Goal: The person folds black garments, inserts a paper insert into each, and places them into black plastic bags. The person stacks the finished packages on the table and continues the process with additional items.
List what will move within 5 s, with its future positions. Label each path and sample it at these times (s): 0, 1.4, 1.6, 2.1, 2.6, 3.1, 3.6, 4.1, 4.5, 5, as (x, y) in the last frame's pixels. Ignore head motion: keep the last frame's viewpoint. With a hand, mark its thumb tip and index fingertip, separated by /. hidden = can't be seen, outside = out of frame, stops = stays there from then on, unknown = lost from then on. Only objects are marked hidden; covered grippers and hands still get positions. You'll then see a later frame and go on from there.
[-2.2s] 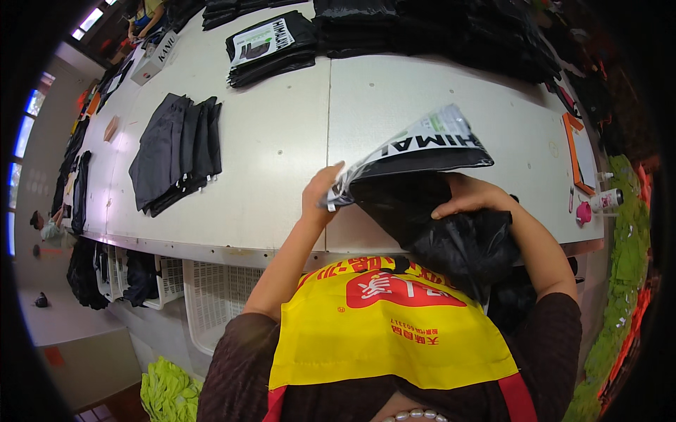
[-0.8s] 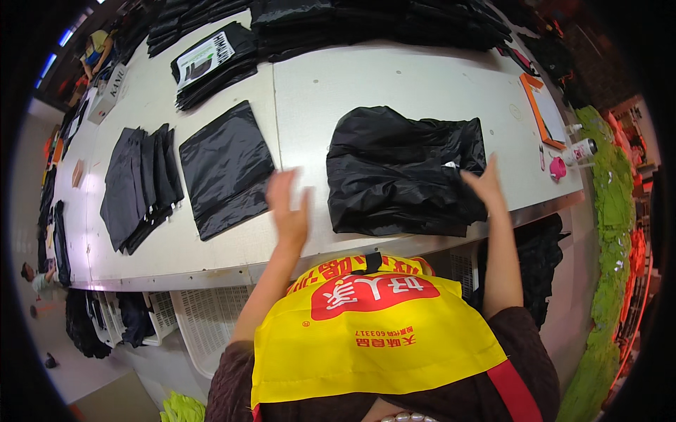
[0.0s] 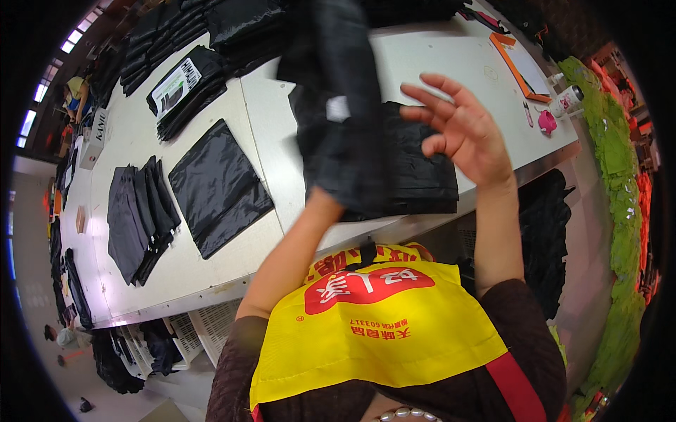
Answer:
black rain pants: (343, 127) (319, 168) (322, 168) (327, 166) (314, 173) (304, 176) (300, 176) (294, 175) stops
folded black rain jacket: (414, 160) (485, 123) (482, 126) (481, 127) (481, 127) (481, 127) (481, 127) (481, 127) (477, 119) (428, 79)
left hand: (359, 163)/(342, 130) (368, 169)/(358, 162) (403, 149)/(373, 147) (427, 127)/(411, 128) (356, 145)/(352, 139) (346, 147)/(339, 144) (341, 152)/(322, 135) (367, 192)/(349, 155) (367, 190)/(351, 155) (356, 186)/(345, 161)
right hand: (457, 111)/(432, 79) (517, 150)/(512, 149) (508, 159)/(523, 158) (393, 179)/(396, 158) (377, 170)/(380, 150) (381, 207)/(371, 208) (361, 162)/(371, 129) (480, 139)/(497, 128) (507, 150)/(504, 150) (501, 88)/(491, 81)

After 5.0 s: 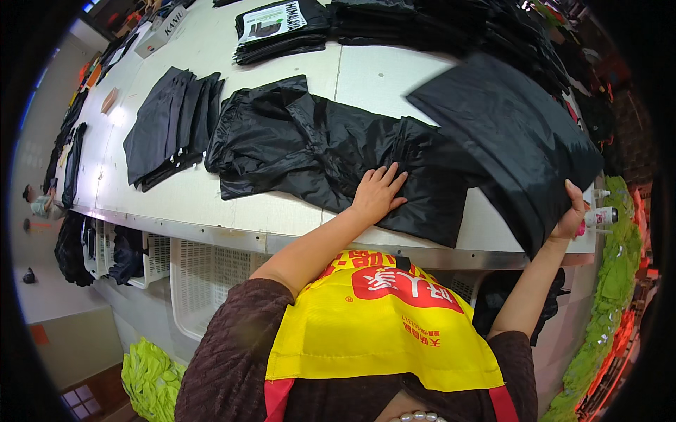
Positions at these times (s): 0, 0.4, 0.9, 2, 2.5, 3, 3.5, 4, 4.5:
black rain pants: (338, 153) (338, 153) (338, 153) (290, 146) (390, 160) (400, 164) (405, 173) (404, 164) (404, 176)
folded black rain jacket: (512, 142) (388, 169) (402, 165) (394, 168) hidden hidden hidden hidden hidden
left hand: (403, 199)/(404, 173) (396, 202)/(395, 178) (392, 202)/(392, 182) (216, 130)/(213, 133) (456, 204)/(457, 194) (450, 216)/(451, 205) (398, 198)/(397, 154) (394, 200)/(394, 154) (395, 202)/(394, 157)
right hand: (565, 183)/(561, 173) (448, 175)/(445, 165) (460, 183)/(463, 178) (372, 197)/(376, 157) (369, 198)/(377, 166) (458, 180)/(472, 167) (463, 187)/(468, 173) (405, 173)/(417, 137) (419, 163)/(432, 127)

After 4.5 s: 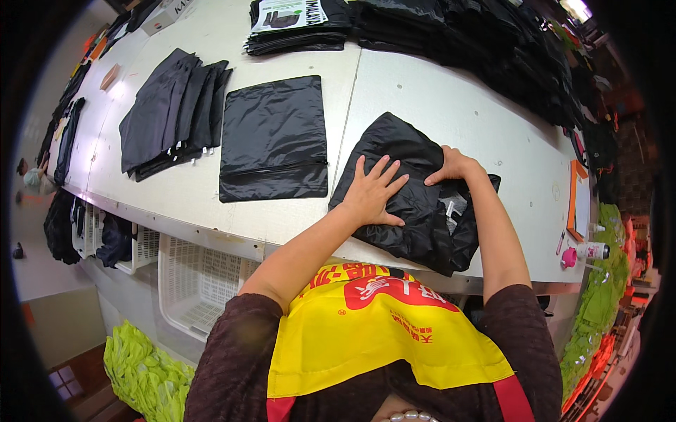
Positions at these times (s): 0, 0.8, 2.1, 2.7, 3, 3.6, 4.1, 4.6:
black packaging bag with printed insert: (275, 139) (275, 139) (275, 139) (275, 139) (273, 134) (287, 137) (357, 163) (379, 121)
black rain pants: (412, 195) (408, 198) (442, 207) (440, 212) (441, 215) (442, 217) (419, 239) (420, 231)
left hand: (401, 224)/(407, 177) (386, 232)/(400, 220) (267, 162)/(265, 155) (268, 158)/(266, 153) (260, 166)/(260, 159) (274, 155)/(273, 152) (355, 180)/(356, 173) (409, 196)/(415, 190)
right hand: (429, 185)/(446, 148) (428, 191)/(440, 178) (439, 222)/(451, 193) (439, 227)/(449, 200) (440, 230)/(451, 201) (441, 233)/(451, 204) (410, 242)/(423, 218) (404, 208)/(424, 190)

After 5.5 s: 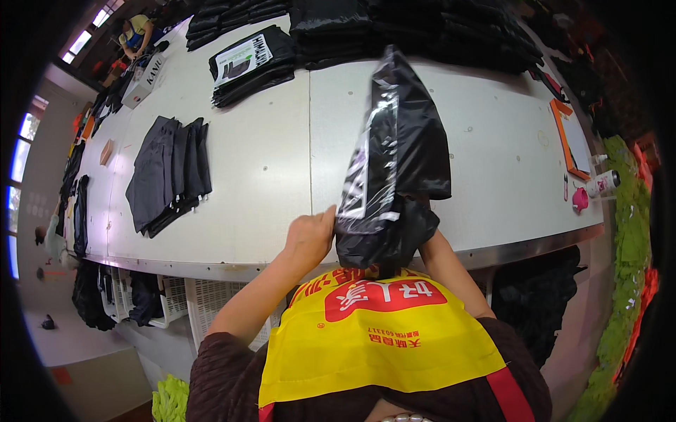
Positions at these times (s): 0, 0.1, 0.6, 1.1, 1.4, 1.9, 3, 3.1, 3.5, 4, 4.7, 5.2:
black packaging bag with printed insert: (399, 148) (388, 162) (398, 151) (416, 142) (388, 120) (378, 125) (330, 129) (329, 127) (332, 127) (330, 128) (328, 131) (352, 126)
black rain pants: (389, 232) (406, 237) (415, 218) (434, 203) (413, 178) (388, 176) (372, 162) (372, 163) (380, 173) (379, 175) (387, 168) (362, 183)
left hand: (330, 228)/(334, 208) (340, 259)/(344, 241) (353, 243)/(346, 243) (372, 235)/(364, 237) (400, 212)/(399, 218) (384, 206)/(385, 186) (354, 136)/(348, 140) (356, 130)/(351, 138) (369, 128)/(356, 137) (363, 142)/(353, 149) (346, 180)/(334, 141) (327, 173)/(333, 140)
right hand: (409, 192)/(394, 179) (405, 192)/(390, 181) (406, 182)/(394, 172) (410, 160)/(411, 151) (411, 126)/(419, 120) (404, 199)/(390, 164) (364, 157)/(363, 150) (364, 158)/(364, 148) (350, 155)/(351, 150) (338, 148)/(339, 140) (331, 150)/(331, 135) (360, 171)/(362, 158)

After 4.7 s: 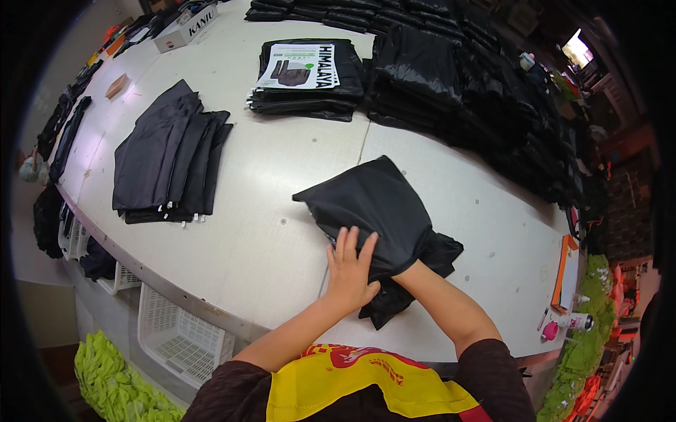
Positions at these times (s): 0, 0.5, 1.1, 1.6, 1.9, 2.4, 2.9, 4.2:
black packaging bag with printed insert: (370, 216) (393, 217) (396, 228) (396, 228) (399, 230) (395, 237) (392, 245) (387, 267)
black rain pants: (410, 276) (378, 279) (368, 271) (371, 263) (375, 263) (360, 282) (366, 295) (373, 289)
left hand: (369, 280)/(376, 240) (345, 252)/(368, 223) (313, 267)/(318, 266) (370, 282)/(374, 269) (366, 281)/(374, 267) (353, 306)/(353, 306) (362, 329)/(364, 324) (405, 326)/(406, 323)
right hand: (362, 232)/(367, 214) (382, 269)/(387, 251) (391, 294)/(388, 258) (407, 280)/(400, 239) (409, 285)/(406, 241) (374, 296)/(362, 288) (357, 291)/(344, 279) (410, 296)/(398, 285)

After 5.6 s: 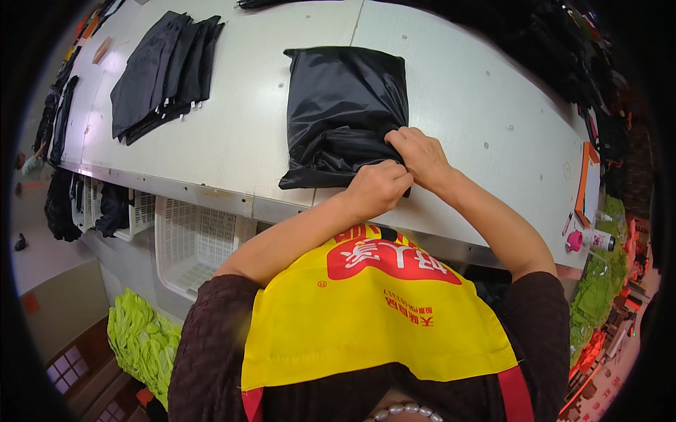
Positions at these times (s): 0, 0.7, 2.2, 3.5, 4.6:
black rain pants: (346, 150) (347, 156) (332, 155) (318, 145) hidden
left hand: (405, 185)/(407, 181) (395, 195)/(392, 191) (387, 175)/(379, 165) (330, 185)/(312, 175) (344, 175)/(347, 164)
right hand: (400, 156)/(392, 139) (386, 135)/(392, 131) (409, 140)/(411, 135) (336, 135)/(346, 133) (349, 165)/(353, 160)

